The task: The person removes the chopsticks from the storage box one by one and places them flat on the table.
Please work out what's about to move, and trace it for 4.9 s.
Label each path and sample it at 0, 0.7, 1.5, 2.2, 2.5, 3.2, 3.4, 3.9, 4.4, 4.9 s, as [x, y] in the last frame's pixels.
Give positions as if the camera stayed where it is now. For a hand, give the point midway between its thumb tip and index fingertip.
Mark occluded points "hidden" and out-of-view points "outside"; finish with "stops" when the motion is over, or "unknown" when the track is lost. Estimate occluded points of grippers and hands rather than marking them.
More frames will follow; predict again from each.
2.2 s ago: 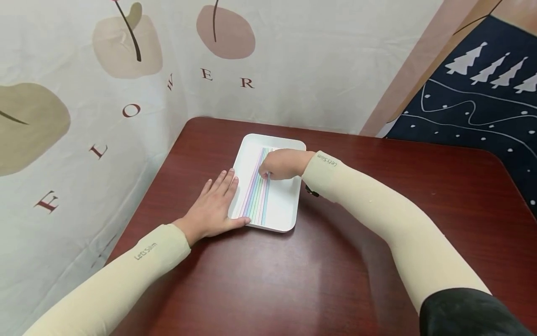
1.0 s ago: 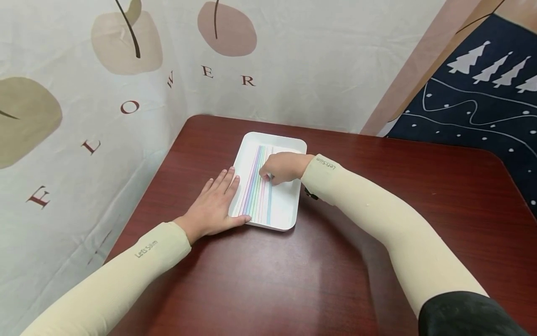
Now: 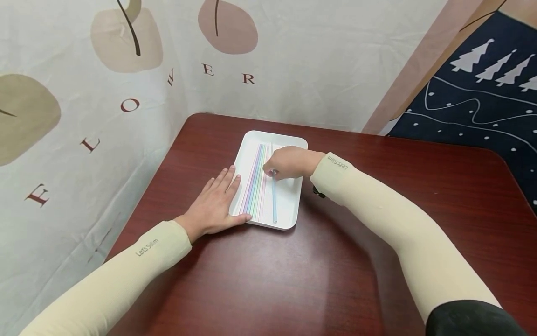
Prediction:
light blue chopstick: [274, 181] [288, 175] [325, 179] [328, 191] [326, 191] [320, 193] [320, 193] [318, 197] stops
right hand: [267, 179] [284, 175] [326, 175] [322, 192] [319, 193] [313, 193] [313, 193] [301, 182] [275, 180] [260, 176]

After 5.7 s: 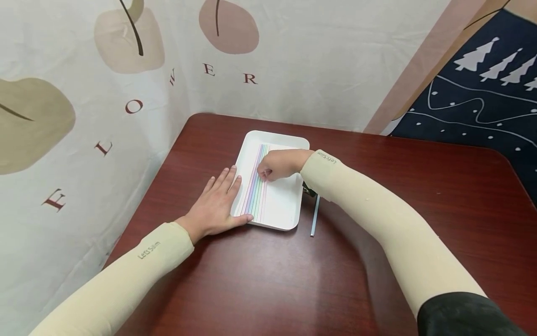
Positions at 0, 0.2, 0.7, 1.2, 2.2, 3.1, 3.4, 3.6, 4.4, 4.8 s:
pink chopstick: [267, 183] [267, 183] [268, 182] [268, 183] [272, 182] [272, 182] [273, 179] [277, 179] [305, 185] [326, 188]
right hand: [259, 180] [260, 180] [261, 181] [261, 184] [265, 184] [264, 184] [268, 179] [270, 178] [299, 186] [318, 191]

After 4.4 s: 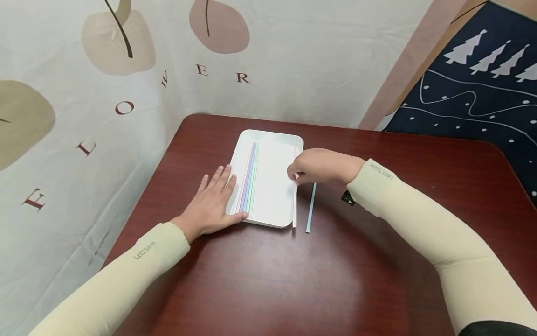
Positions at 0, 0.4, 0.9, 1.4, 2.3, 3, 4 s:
pink chopstick: [295, 182] [316, 186] [328, 195] [327, 193] [322, 196] stops
right hand: [292, 184] [312, 188] [321, 199] [320, 198] [313, 188] [278, 176] [249, 178]

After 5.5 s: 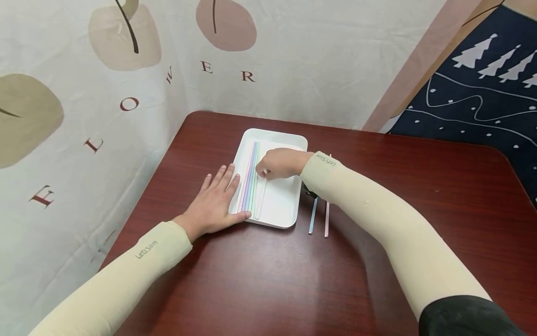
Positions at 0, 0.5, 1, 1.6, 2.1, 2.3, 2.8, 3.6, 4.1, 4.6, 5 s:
cream chopstick: [265, 181] [273, 174] [292, 175] [330, 176] [344, 187] [346, 191] [346, 196] [339, 206] stops
right hand: [259, 178] [267, 172] [288, 173] [323, 176] [335, 188] [337, 193] [336, 197] [305, 180] [261, 179] [247, 172] [248, 174]

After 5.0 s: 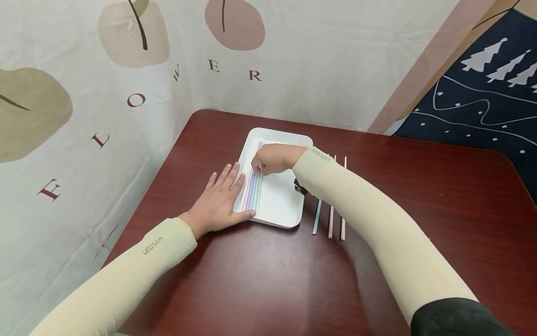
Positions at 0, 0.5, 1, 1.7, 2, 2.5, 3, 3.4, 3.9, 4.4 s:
pale green chopstick: [260, 180] [260, 180] [262, 179] [272, 174] [285, 171] [323, 172] [354, 190] [357, 197] stops
right hand: [254, 173] [254, 174] [255, 176] [265, 172] [279, 169] [322, 168] [348, 190] [351, 197] [351, 198] [342, 184]

